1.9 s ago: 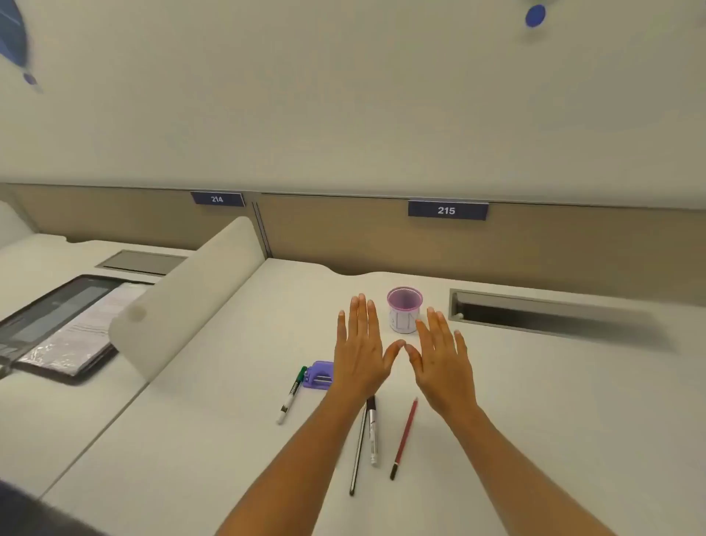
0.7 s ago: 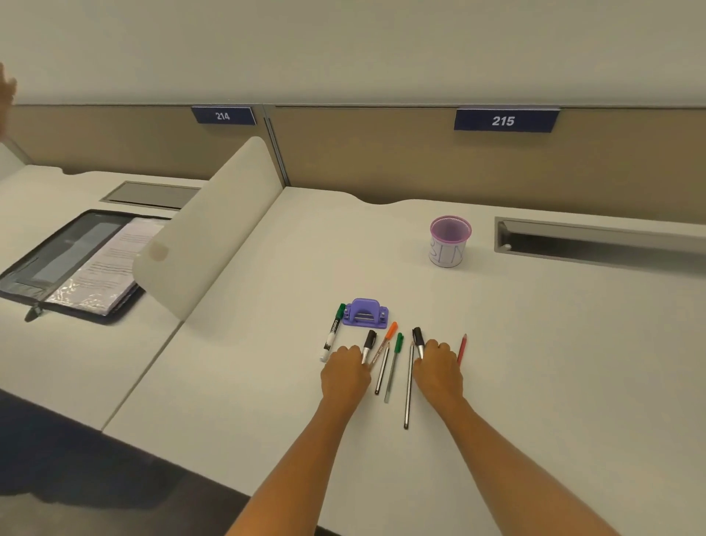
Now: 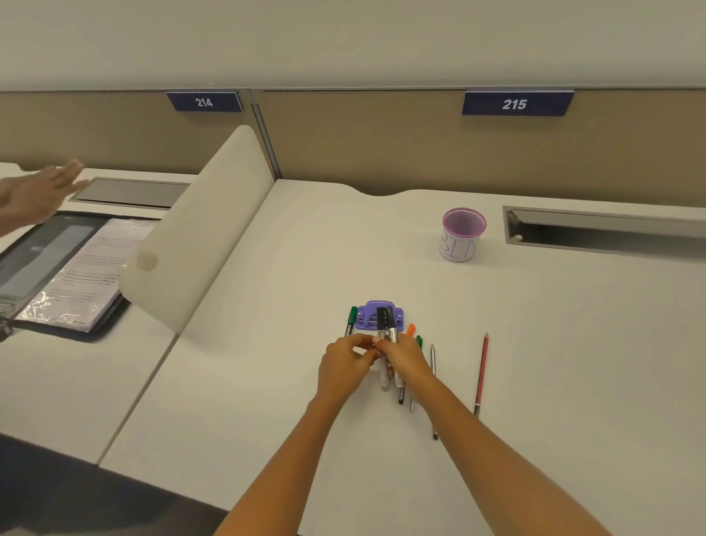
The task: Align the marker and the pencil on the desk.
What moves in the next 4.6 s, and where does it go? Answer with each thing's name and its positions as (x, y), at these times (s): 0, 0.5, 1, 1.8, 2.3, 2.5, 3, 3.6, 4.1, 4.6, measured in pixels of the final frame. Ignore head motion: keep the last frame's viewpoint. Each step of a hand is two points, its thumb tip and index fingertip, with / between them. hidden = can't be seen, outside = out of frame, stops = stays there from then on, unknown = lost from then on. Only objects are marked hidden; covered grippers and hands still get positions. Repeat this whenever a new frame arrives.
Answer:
green-capped white marker: (350, 325) (344, 327) (343, 345) (323, 338) (290, 327) (284, 329) (284, 325) (284, 321) (284, 310) (282, 321)
black-capped white marker: (383, 347) (389, 332) (357, 334) (328, 334) (294, 326) (292, 326) (288, 325) (286, 325) (288, 309) (286, 324)
black-capped white marker: (394, 343) (396, 332) (367, 334) (341, 332) (305, 325) (303, 325) (295, 325) (295, 325) (297, 313) (295, 325)
orange-capped pen: (410, 332) (410, 332) (410, 332) (410, 332) (410, 332) (410, 332) (410, 332) (410, 332) (410, 332) (398, 353)
left hand: (378, 346)/(376, 343) (340, 339)/(336, 336) (345, 346)/(342, 337) (319, 336)/(316, 328) (291, 323)/(288, 321) (286, 324)/(282, 322) (284, 324)/(282, 321) (281, 325)/(282, 316) (285, 316)/(283, 308) (394, 369)/(386, 361)
right hand: (375, 334)/(372, 339) (385, 326)/(382, 333) (353, 336)/(352, 325) (323, 335)/(331, 328) (291, 329)/(304, 325) (281, 323)/(303, 324) (282, 326)/(296, 329) (291, 327)/(305, 323) (297, 322)/(316, 322) (416, 363)/(422, 367)

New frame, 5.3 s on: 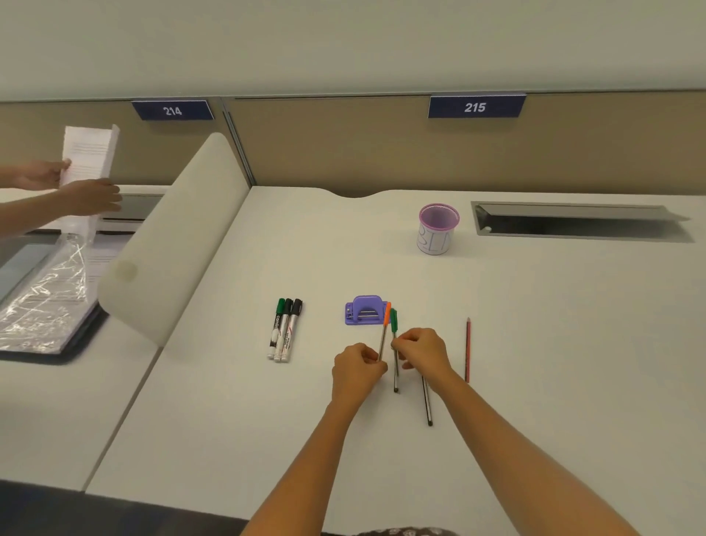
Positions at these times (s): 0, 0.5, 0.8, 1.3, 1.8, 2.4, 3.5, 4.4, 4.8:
orange-capped pen: (384, 330) (341, 330) (311, 326) (295, 324) stops
green-capped pen: (395, 339) (344, 334) (315, 329) (300, 333) stops
red pencil: (468, 354) hidden hidden hidden hidden hidden (430, 378) (368, 336) (359, 338)
long gray pencil: (426, 396) (426, 396) (426, 396) (426, 396) (426, 396) (426, 396) (443, 376) (379, 341) (357, 335)
short gray pencil: (396, 372) (396, 372) (396, 372) (396, 372) (396, 372) (396, 372) (396, 372) (397, 364) (377, 350)
left hand: (384, 364)/(378, 360) (334, 357)/(334, 353) (308, 347)/(310, 343) (268, 331)/(268, 330) (268, 332)/(269, 332) (289, 317)/(292, 313) (426, 367)/(420, 376) (373, 334)/(371, 335) (360, 341)/(357, 335)
right hand: (395, 345)/(396, 348) (339, 339)/(339, 335) (316, 333)/(314, 334) (296, 329)/(302, 331) (299, 332)/(303, 331) (345, 322)/(341, 316) (432, 379)/(426, 378) (390, 353)/(405, 359) (376, 348)/(378, 347)

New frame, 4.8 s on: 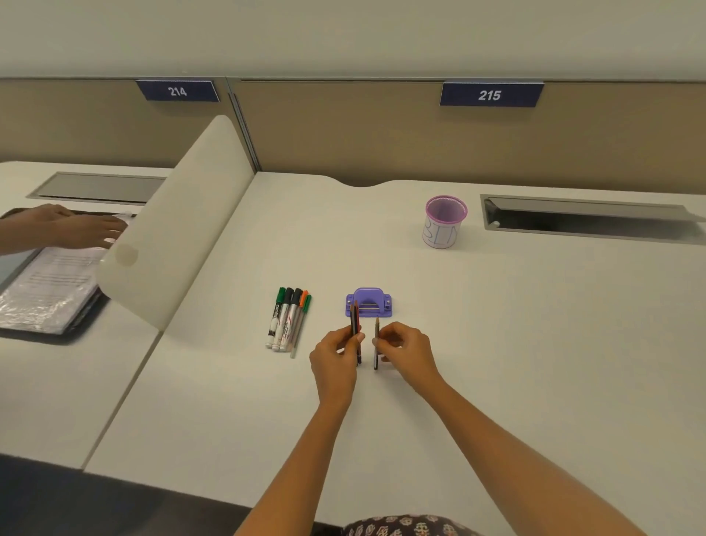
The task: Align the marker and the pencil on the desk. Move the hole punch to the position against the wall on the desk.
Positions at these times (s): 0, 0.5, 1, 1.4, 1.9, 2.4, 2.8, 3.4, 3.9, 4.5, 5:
red pencil: (357, 332) (359, 339) (332, 323) (319, 317) (314, 316) (315, 317) (311, 319) (308, 309) stops
long gray pencil: (353, 332) (353, 337) (325, 326) (312, 324) stops
short gray pencil: (376, 344) (361, 349) (335, 340) (318, 333) (313, 332) (317, 324) stops
purple hole punch: (368, 303) (368, 303) (368, 303) (368, 303) (368, 303) (368, 303) (368, 303) (368, 303) (357, 305) (370, 301) (400, 300)
left hand: (359, 335)/(356, 328) (355, 343)/(358, 332) (330, 327)/(330, 319) (291, 304)/(288, 302) (280, 313)/(264, 313) (281, 312)/(266, 311) (278, 312)/(266, 311) (276, 314)/(268, 314) (282, 304)/(278, 299) (350, 296)/(348, 307) (379, 286)/(378, 301)
right hand: (375, 342)/(377, 341) (363, 350)/(359, 342) (328, 336)/(327, 330) (309, 327)/(314, 330) (305, 327)/(313, 324) (306, 322)/(315, 324) (305, 323)/(311, 325) (315, 320)/(316, 321) (369, 285)/(367, 280) (394, 304)/(393, 308) (423, 305)/(424, 310)

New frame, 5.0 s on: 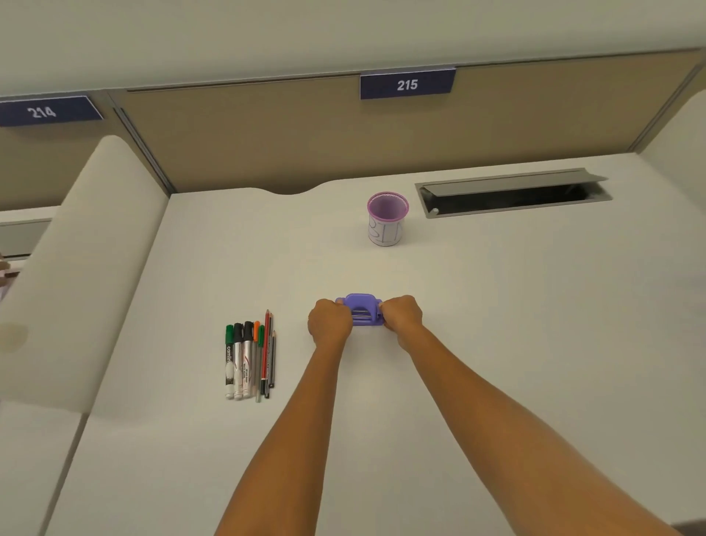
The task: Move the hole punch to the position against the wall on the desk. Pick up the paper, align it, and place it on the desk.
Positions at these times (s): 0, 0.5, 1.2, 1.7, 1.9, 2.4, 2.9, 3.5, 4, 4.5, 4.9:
purple hole punch: (361, 309) (454, 294) (508, 229) (503, 216) stops
printed white paper sheets: hidden outside outside outside outside outside outside (703, 337) (683, 340) (668, 339) (652, 328)
left hand: (337, 301)/(338, 315) (436, 286)/(436, 302) (496, 226)/(484, 233) (495, 214)/(483, 221) (494, 214)/(485, 220) (518, 231)/(513, 231) (626, 272)/(604, 269) (677, 300)/(684, 298) (674, 305)/(663, 302) (674, 307)/(663, 301) (653, 293)/(635, 291)
right hand: (385, 310)/(387, 316) (485, 290)/(490, 292) (528, 217)/(533, 223) (522, 206)/(525, 212) (522, 206)/(522, 214) (561, 216)/(561, 220) (657, 256)/(654, 254) outside outside outside outside

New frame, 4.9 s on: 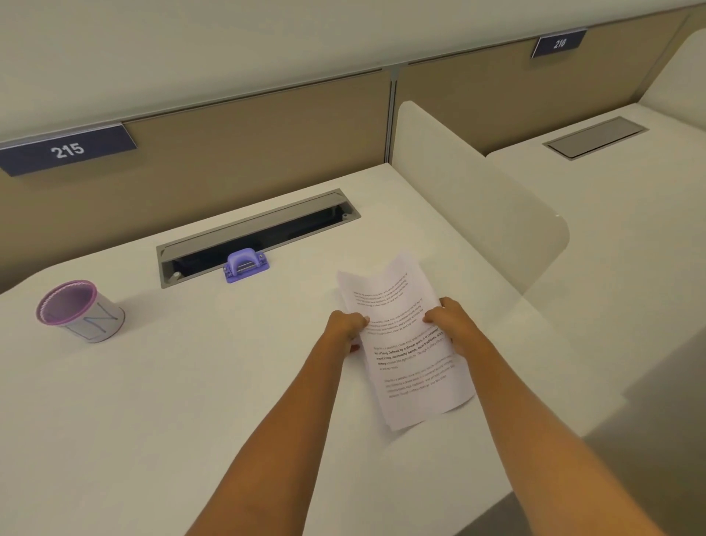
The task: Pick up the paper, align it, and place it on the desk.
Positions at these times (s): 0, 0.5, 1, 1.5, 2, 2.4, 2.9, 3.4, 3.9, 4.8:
printed white paper sheets: (404, 340) (296, 271) (278, 284) (217, 240) (240, 249) (268, 292) (278, 316) (240, 257) (252, 244) (283, 303)
left hand: (363, 321)/(358, 319) (233, 282)/(238, 269) (211, 317)/(218, 300) (179, 302)/(178, 286) (146, 316)/(141, 307) (166, 327)/(170, 309) (189, 358)/(196, 345) (183, 333)/(186, 321) (213, 331)/(214, 320) (213, 332)/(215, 311)
right hand: (424, 319)/(426, 309) (338, 275)/(334, 258) (310, 292)/(304, 272) (304, 282)/(303, 277) (308, 280)/(300, 266) (329, 286)/(320, 269) (335, 309)/(329, 299) (327, 267)/(344, 254) (263, 280)/(263, 258) (306, 313)/(300, 292)

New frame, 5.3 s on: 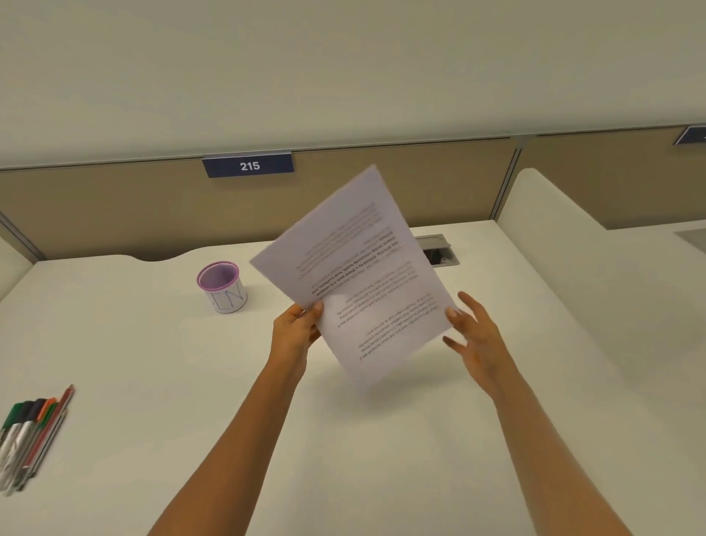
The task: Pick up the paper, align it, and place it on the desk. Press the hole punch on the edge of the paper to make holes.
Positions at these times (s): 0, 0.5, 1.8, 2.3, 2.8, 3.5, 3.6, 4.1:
purple hole punch: (345, 275) (345, 275) (345, 275) (345, 275) (345, 275) (355, 273) (355, 279) (354, 316)
printed white paper sheets: (359, 276) (360, 283) (384, 325) (386, 307) (438, 318) (451, 330) (449, 332) (417, 355)
left hand: (320, 304)/(321, 294) (333, 320)/(334, 310) (318, 331)/(322, 327) (345, 351)/(342, 344) (364, 342)/(359, 344) (348, 285)/(345, 268) (346, 283)/(343, 273) (351, 314)/(336, 320)
right hand: (446, 312)/(456, 295) (408, 322)/(410, 305) (449, 318)/(444, 306) (424, 336)/(418, 331) (446, 342)/(449, 327) (468, 348)/(469, 337) (467, 349)/(467, 339) (443, 372)/(440, 360)

